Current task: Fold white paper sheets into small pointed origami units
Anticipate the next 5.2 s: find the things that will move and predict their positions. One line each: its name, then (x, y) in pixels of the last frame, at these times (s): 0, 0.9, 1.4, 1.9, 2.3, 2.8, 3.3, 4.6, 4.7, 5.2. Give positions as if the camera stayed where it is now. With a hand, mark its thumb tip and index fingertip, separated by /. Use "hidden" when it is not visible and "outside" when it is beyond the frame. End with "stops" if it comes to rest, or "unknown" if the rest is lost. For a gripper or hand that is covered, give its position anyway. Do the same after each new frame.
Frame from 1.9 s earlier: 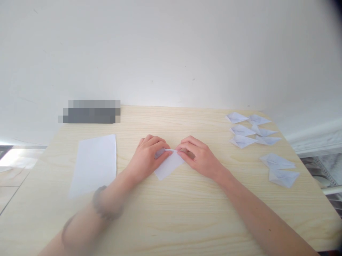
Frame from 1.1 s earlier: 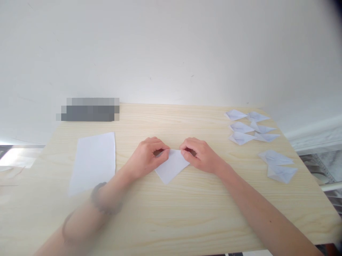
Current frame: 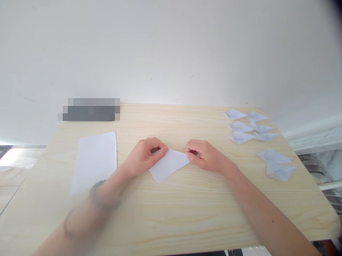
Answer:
folded white paper: (168, 164) (176, 159) (175, 138) (174, 136) (175, 137) (173, 136) (173, 136) (175, 137) stops
left hand: (168, 149)/(167, 156) (167, 151)/(175, 151) (166, 150)/(171, 145) (169, 156)/(174, 146) (169, 155)/(174, 146) (169, 157)/(179, 147) (169, 156)/(177, 148) (169, 158)/(176, 152) stops
right hand: (190, 155)/(192, 160) (183, 146)/(181, 144) (179, 153)/(174, 152) (184, 141)/(184, 143) (186, 143)/(184, 146) (183, 141)/(185, 142) (185, 141)/(184, 138) (191, 142)/(186, 132) (192, 140)/(187, 131) (191, 140)/(187, 128)

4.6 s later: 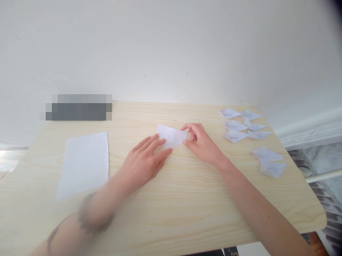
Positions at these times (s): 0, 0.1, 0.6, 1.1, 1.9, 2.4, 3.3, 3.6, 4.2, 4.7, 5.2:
folded white paper: (171, 137) (171, 137) (171, 137) (169, 140) (169, 144) (168, 146) (169, 146) (169, 145) (168, 146) (168, 145) (171, 149)
left hand: (164, 158)/(171, 152) (164, 159)/(171, 152) (164, 159)/(172, 152) (164, 157)/(173, 151) (162, 148)/(164, 136) (161, 147)/(162, 141) (159, 155)/(165, 147) (161, 154)/(167, 145) (156, 148)/(155, 144) (165, 148)/(160, 138) (164, 150)/(162, 144)
right hand: (187, 141)/(182, 131) (188, 140)/(183, 130) (187, 139)/(183, 127) (179, 141)/(178, 129) (173, 148)/(172, 135) (172, 149)/(172, 138) (181, 151)/(177, 150) (179, 149)/(176, 145) (180, 149)/(178, 145) (180, 148)/(179, 147) (178, 150)/(181, 135)

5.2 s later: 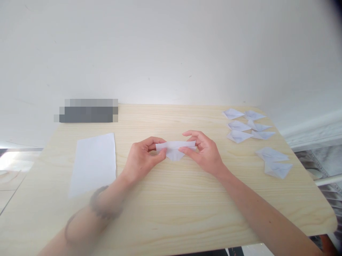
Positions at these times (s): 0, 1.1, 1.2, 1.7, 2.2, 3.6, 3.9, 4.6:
left hand: (168, 150)/(166, 145) (168, 150)/(168, 148) (166, 150)/(168, 146) (159, 146)/(164, 143) (164, 154)/(171, 149) (166, 149)/(169, 146) stops
right hand: (182, 150)/(184, 135) (187, 151)/(180, 147) (188, 149)/(180, 148) (193, 146)/(187, 144) (187, 149)/(183, 150) (186, 144)/(177, 140) (182, 146)/(178, 140) (185, 145)/(178, 142)

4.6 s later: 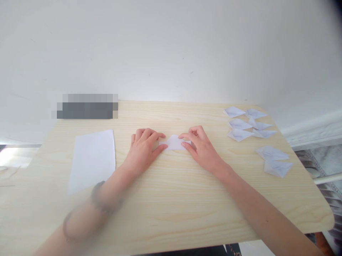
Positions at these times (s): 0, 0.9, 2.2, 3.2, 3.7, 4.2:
right hand: (185, 143)/(178, 140) (199, 145)/(192, 152) (189, 142)/(184, 142) (189, 144)/(183, 143) (191, 141)/(186, 141) (190, 145)/(181, 147)

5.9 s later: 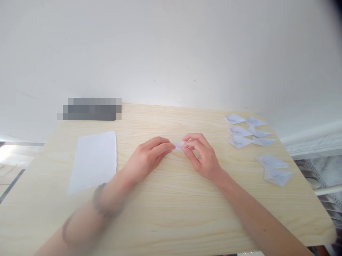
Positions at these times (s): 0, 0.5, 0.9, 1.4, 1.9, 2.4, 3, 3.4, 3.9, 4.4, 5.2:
folded white paper: (178, 146) (176, 148) (175, 146) (178, 147) (177, 147) (176, 143) (176, 145) (174, 147) (165, 161) (165, 164) (177, 142)
left hand: (169, 152)/(175, 149) (172, 155)/(174, 149) (174, 153)/(174, 146) (171, 156)/(177, 152) (171, 154)/(177, 148) (167, 150)/(172, 146) (167, 149)/(170, 146) (170, 152)/(170, 145) (175, 154)/(175, 159) (176, 157)/(176, 162) (170, 147)/(167, 144)
right hand: (187, 150)/(184, 150) (188, 148)/(186, 144) (186, 150)/(181, 145) (184, 151)/(179, 150) (185, 151)/(180, 150) (188, 148)/(182, 146) (189, 148)/(183, 145) (189, 147)/(187, 142) (185, 160)/(179, 158) (181, 160)/(180, 160) (193, 145)/(191, 151)

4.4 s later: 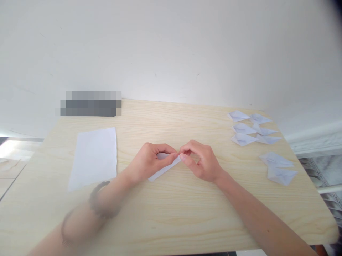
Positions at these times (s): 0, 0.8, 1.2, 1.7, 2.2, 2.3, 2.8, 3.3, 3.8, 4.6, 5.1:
folded white paper: (166, 162) (178, 140) (178, 140) (183, 148) (185, 148) (185, 150) (185, 151) (179, 152) (180, 152) (182, 147) (183, 149)
left hand: (177, 155)/(177, 159) (171, 144)/(168, 141) (171, 146)/(164, 140) (170, 150)/(168, 147) (172, 157)/(177, 147) (172, 157)/(177, 149) (169, 151)/(177, 145) (172, 155)/(176, 153) (169, 153)/(177, 152) (167, 149)/(169, 149) (172, 151)/(172, 147)
right hand: (182, 157)/(181, 158) (194, 142)/(192, 149) (193, 144)/(190, 142) (189, 154)/(188, 149) (188, 154)/(187, 149) (188, 155)/(186, 150) (188, 155)/(185, 151) (186, 157)/(180, 153) (186, 156)/(181, 155) (184, 151)/(184, 150) (184, 152)/(181, 150)

